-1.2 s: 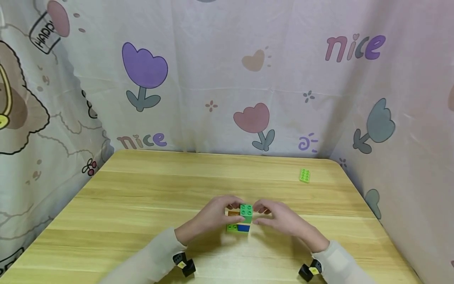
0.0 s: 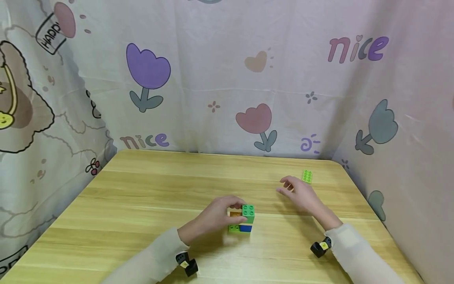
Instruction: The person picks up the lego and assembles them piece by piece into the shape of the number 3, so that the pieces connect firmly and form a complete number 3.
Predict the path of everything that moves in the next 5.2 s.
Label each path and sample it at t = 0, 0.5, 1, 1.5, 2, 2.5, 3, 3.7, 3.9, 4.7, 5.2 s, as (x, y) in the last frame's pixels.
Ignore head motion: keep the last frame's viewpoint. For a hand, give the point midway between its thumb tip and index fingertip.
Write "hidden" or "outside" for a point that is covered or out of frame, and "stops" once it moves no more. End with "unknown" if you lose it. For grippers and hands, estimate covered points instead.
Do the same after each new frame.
lime green flat lego plate: (307, 176) (307, 176) (307, 176) (306, 176) (306, 175) (302, 174) (301, 173) (298, 174) (298, 174) (291, 172) (286, 171)
right hand: (276, 187) (286, 180) (293, 177) (298, 176) (300, 175) (301, 175) (301, 176) (299, 177) (298, 176) (290, 174) (284, 173)

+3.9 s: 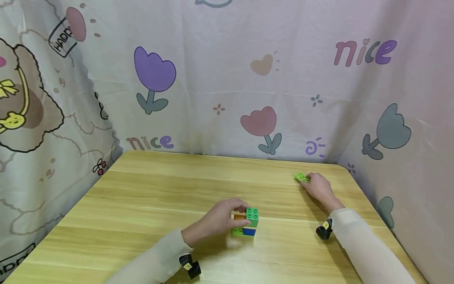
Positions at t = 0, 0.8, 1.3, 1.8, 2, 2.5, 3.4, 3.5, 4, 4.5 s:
lime green flat lego plate: (302, 177) (295, 176) (290, 174) (283, 174) (280, 175) (272, 179) (263, 189) (262, 191) (255, 200) (251, 207)
right hand: (302, 180) (294, 178) (289, 177) (282, 178) (279, 179) (271, 183) (261, 194) (259, 196) (253, 205) (249, 212)

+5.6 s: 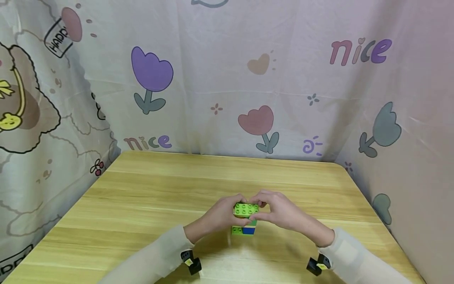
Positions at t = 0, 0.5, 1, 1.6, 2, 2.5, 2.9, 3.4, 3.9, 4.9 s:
left hand: (245, 218) (245, 218) (245, 218) (246, 219) (243, 216) (239, 214) (237, 214) (232, 224) stops
right hand: (244, 213) (245, 214) (244, 215) (244, 216) (244, 215) (244, 215) (247, 214) (248, 222) stops

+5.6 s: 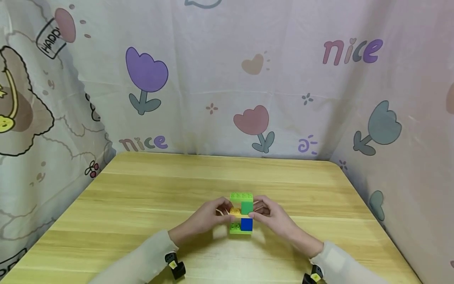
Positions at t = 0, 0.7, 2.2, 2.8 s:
multicolored lego stack: (244, 218) (245, 210) stops
left hand: (230, 216) (232, 209) stops
right hand: (245, 210) (247, 198) (245, 196) (243, 198)

